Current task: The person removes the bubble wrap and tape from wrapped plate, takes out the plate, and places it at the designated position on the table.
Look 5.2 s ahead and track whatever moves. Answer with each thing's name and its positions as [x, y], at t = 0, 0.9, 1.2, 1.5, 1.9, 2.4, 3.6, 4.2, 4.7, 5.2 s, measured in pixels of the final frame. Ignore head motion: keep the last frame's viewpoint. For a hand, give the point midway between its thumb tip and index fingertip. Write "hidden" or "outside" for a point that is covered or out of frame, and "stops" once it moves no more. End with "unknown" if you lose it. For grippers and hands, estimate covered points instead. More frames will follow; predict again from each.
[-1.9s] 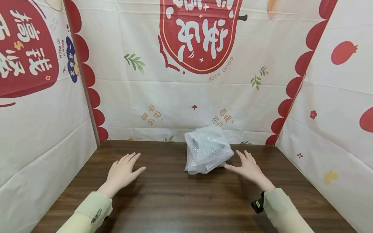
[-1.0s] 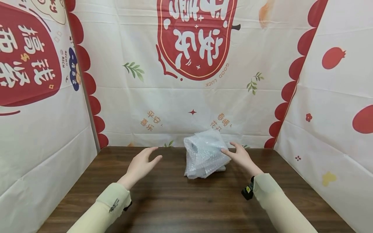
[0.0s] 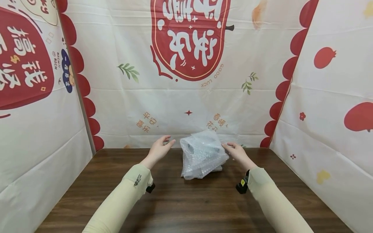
bubble wrap sheet: [203, 154] [203, 154] [203, 153] [203, 154] [203, 154] [203, 154] [200, 148] [195, 147] [187, 152] [183, 158]
left hand: [179, 138] [186, 139] [189, 140] [190, 140] [191, 140] [191, 140] [189, 136] [181, 136] [174, 139] [170, 144]
right hand: [231, 144] [228, 144] [227, 143] [225, 143] [224, 142] [224, 142] [223, 138] [218, 138] [212, 142] [211, 150]

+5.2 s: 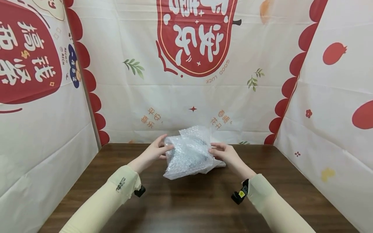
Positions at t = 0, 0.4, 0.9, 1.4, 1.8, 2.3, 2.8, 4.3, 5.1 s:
bubble wrap sheet: [188, 154] [187, 162] [186, 176] [186, 189] [188, 196] [188, 202] [188, 201] [182, 193] [180, 197]
blue patterned plate: [189, 154] [188, 163] [187, 178] [186, 192] [188, 200] [188, 205] [188, 205] [182, 197] [180, 196]
left hand: [176, 140] [176, 146] [177, 155] [180, 166] [182, 171] [182, 177] [181, 178] [175, 173] [181, 182]
right hand: [216, 147] [216, 157] [218, 175] [222, 192] [223, 198] [222, 204] [221, 202] [210, 186] [185, 184]

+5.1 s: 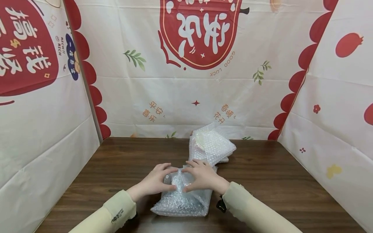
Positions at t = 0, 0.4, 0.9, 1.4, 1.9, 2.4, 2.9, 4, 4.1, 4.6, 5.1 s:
right hand: [188, 180] [189, 181] [190, 180] [189, 180] [189, 179] [190, 177] [191, 175] [196, 172] stops

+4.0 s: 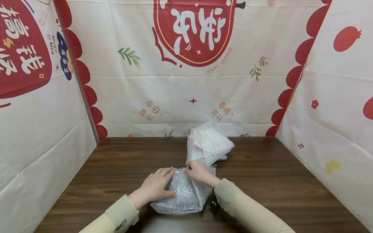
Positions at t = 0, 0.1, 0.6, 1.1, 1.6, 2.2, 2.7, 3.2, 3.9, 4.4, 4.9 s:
left hand: [181, 181] [182, 181] [185, 185] [184, 187] stops
right hand: [194, 171] [194, 171] [196, 171] [197, 171] [197, 170] [197, 173] [196, 177] [199, 178] [204, 180] [201, 181] [206, 181]

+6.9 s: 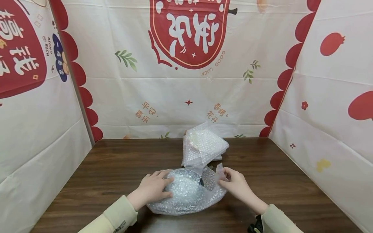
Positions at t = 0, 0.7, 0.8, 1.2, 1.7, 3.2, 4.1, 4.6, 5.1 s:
bubble wrap sheet: [188, 192] [190, 193] [190, 192] [191, 193] [192, 193] stops
right hand: [225, 179] [235, 180] [233, 186] [236, 197] [240, 206] [225, 201] [216, 188] [216, 185] [204, 201]

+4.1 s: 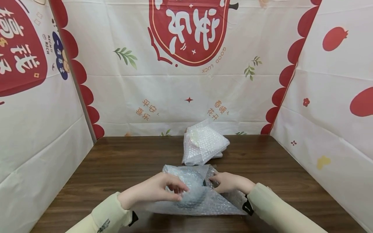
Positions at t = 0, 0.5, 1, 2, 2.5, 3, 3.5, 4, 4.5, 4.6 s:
bubble wrap sheet: [194, 194] [192, 195] [192, 193] [198, 196] [196, 196] [197, 197] [198, 201] stops
left hand: [191, 195] [199, 226] [198, 231] [190, 208] [189, 228] [191, 226] [185, 181] [184, 183] [179, 180] [177, 178]
right hand: [216, 185] [216, 182] [204, 198] [200, 213] [201, 208] [203, 218] [207, 223] [214, 223] [215, 214] [217, 209]

